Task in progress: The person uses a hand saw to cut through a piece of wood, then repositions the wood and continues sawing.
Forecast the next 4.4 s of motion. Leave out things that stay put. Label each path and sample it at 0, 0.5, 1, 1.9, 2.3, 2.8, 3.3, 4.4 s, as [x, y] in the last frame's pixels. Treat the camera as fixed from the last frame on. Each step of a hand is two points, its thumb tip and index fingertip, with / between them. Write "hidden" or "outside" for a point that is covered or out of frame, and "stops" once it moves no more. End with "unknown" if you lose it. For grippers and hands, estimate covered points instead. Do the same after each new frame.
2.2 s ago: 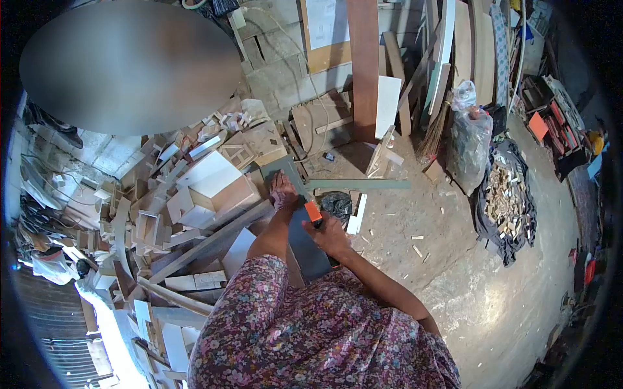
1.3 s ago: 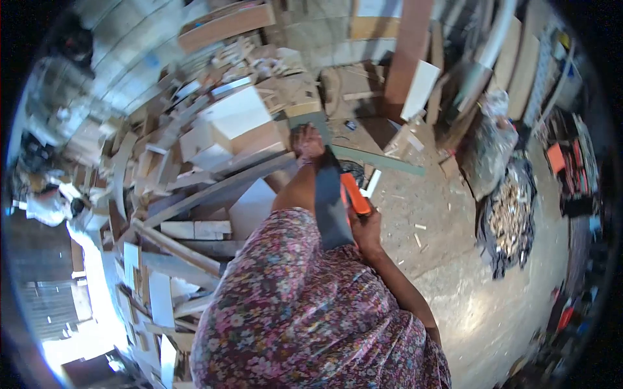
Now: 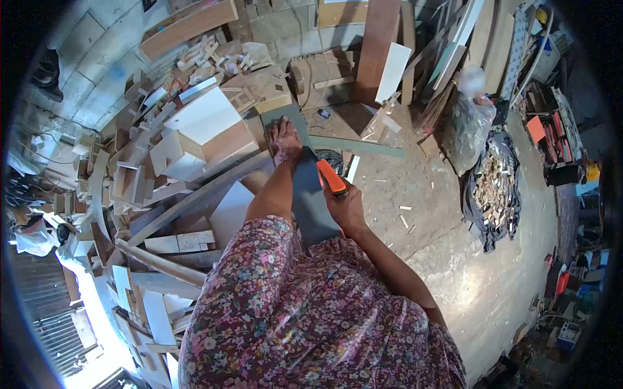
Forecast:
hand saw with orange handle: [324, 169] [327, 171] [341, 194] [341, 187] [336, 192] [334, 176] [328, 174] [329, 165]
left hand: [295, 133]/[290, 122] [294, 131]/[289, 121] [295, 128]/[291, 118] [294, 130]/[289, 118] [295, 131]/[290, 120] [293, 147]/[290, 137] [297, 150]/[291, 140] [298, 156]/[291, 144]
right hand: [326, 188]/[331, 188] [331, 189]/[335, 185] [347, 216]/[354, 216] [347, 211]/[349, 208] [339, 214]/[342, 211] [335, 195]/[339, 192] [323, 196]/[331, 193] [325, 185]/[331, 185]

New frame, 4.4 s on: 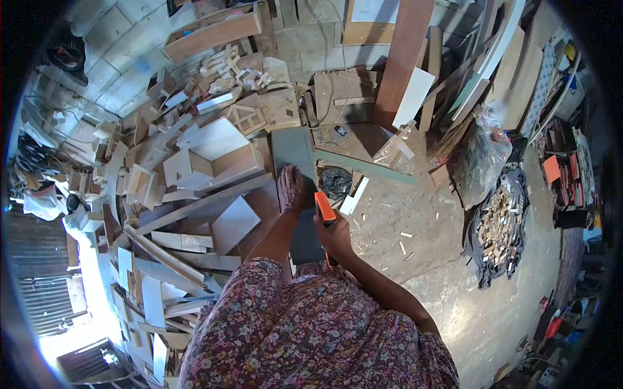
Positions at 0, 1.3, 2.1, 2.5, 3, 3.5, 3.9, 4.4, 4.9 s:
hand saw with orange handle: [321, 199] [334, 251] [327, 230] [323, 220] [325, 239] [320, 215] [332, 244] [317, 216] [326, 237]
right hand: [315, 218]/[321, 217] [331, 279]/[339, 279] [323, 253]/[328, 252] [318, 240]/[325, 239] [324, 266]/[329, 265] [317, 234]/[323, 231] [329, 271]/[334, 268] [314, 236]/[320, 237] [327, 261]/[332, 259]

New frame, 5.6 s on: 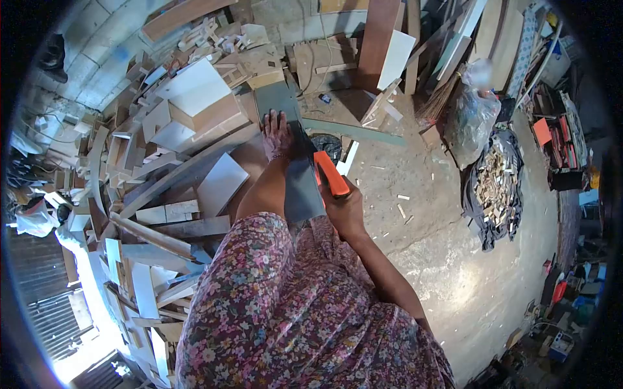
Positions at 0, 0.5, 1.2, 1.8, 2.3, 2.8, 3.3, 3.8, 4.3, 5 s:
hand saw with orange handle: [322, 162] [316, 160] [325, 178] [332, 186] [316, 157] [322, 167] [330, 189] [324, 167] [327, 172] [328, 180]
left hand: [288, 126]/[283, 112] [289, 126]/[283, 113] [287, 125]/[283, 111] [289, 126]/[284, 110] [289, 126]/[284, 111] [288, 125]/[284, 110] [280, 128]/[276, 114] [288, 126]/[282, 109] [293, 125]/[278, 111] [280, 146]/[260, 131]
right hand: [320, 189]/[328, 187] [316, 185]/[322, 181] [327, 206]/[333, 205] [331, 221]/[339, 215] [314, 182]/[321, 182] [320, 195]/[326, 189] [331, 223]/[334, 213] [325, 194]/[330, 190] [328, 199]/[331, 194] [327, 207]/[331, 203]

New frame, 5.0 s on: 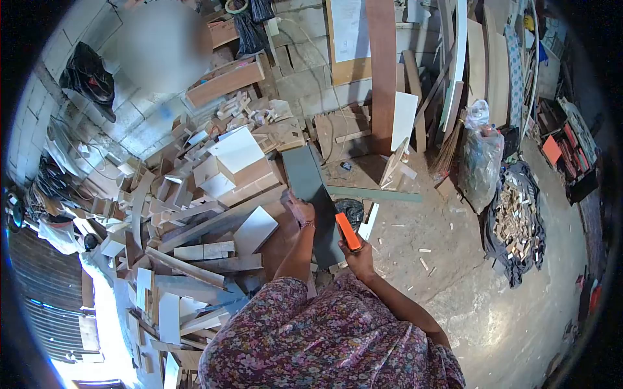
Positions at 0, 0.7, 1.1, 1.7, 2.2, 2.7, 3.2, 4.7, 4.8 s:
hand saw with orange handle: [342, 222] [333, 200] [329, 192] [329, 186] [338, 198] [334, 193] [334, 197] [332, 204] [330, 199]
wide gray-green wooden board: [314, 204] [312, 189] [311, 184] [309, 180] stops
left hand: [304, 202]/[288, 188] [304, 189]/[291, 174] [303, 184]/[292, 171] [308, 175]/[304, 163] stops
right hand: [341, 244]/[345, 241] [328, 220]/[335, 217] [325, 210]/[332, 207] [324, 206]/[329, 200] [337, 220]/[342, 214] [332, 216]/[338, 214] [331, 219]/[340, 217] [332, 230]/[338, 227] [330, 222]/[335, 222]

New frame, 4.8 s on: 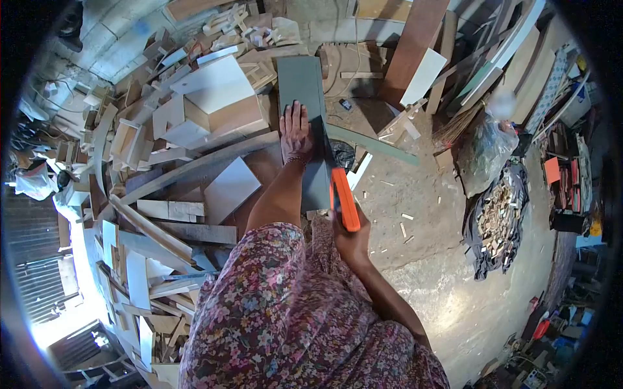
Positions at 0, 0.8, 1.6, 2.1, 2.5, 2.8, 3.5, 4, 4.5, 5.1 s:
hand saw with orange handle: [339, 179] [333, 154] [343, 179] [339, 156] [341, 175] [337, 164] [344, 194] [336, 171] [339, 184] [341, 200]
left hand: [309, 125]/[303, 107] [308, 125]/[305, 105] [309, 126]/[303, 106] [309, 128]/[306, 108] [306, 125]/[303, 107] [310, 139]/[310, 119] [314, 147]/[308, 125] [312, 147]/[303, 123] stops
right hand: [333, 211]/[339, 213] [323, 180]/[330, 177] [338, 218]/[345, 216] [331, 184]/[337, 182] [336, 209]/[340, 204] [326, 193]/[332, 187] [336, 227]/[344, 224] [326, 202]/[331, 199] [329, 217]/[333, 214] [335, 235]/[339, 231]

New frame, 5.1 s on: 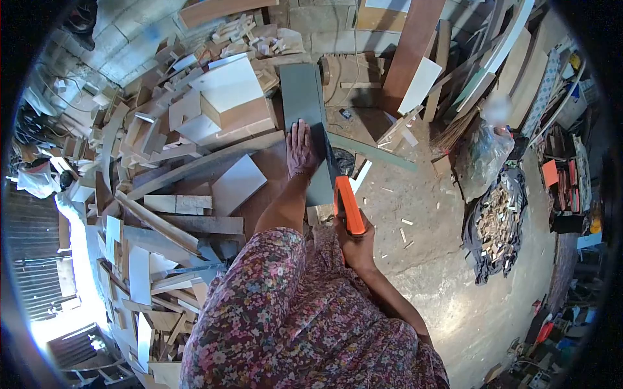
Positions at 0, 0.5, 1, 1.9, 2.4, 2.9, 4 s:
hand saw with orange handle: [343, 187] [348, 186] [346, 169] [339, 172] [351, 188] [338, 160] [343, 185]
right hand: [337, 220]/[341, 216] [344, 218]/[347, 214] [341, 199]/[344, 197] [334, 202]/[336, 196] [347, 223]/[350, 221] [331, 183]/[337, 183] [337, 215]/[340, 218]

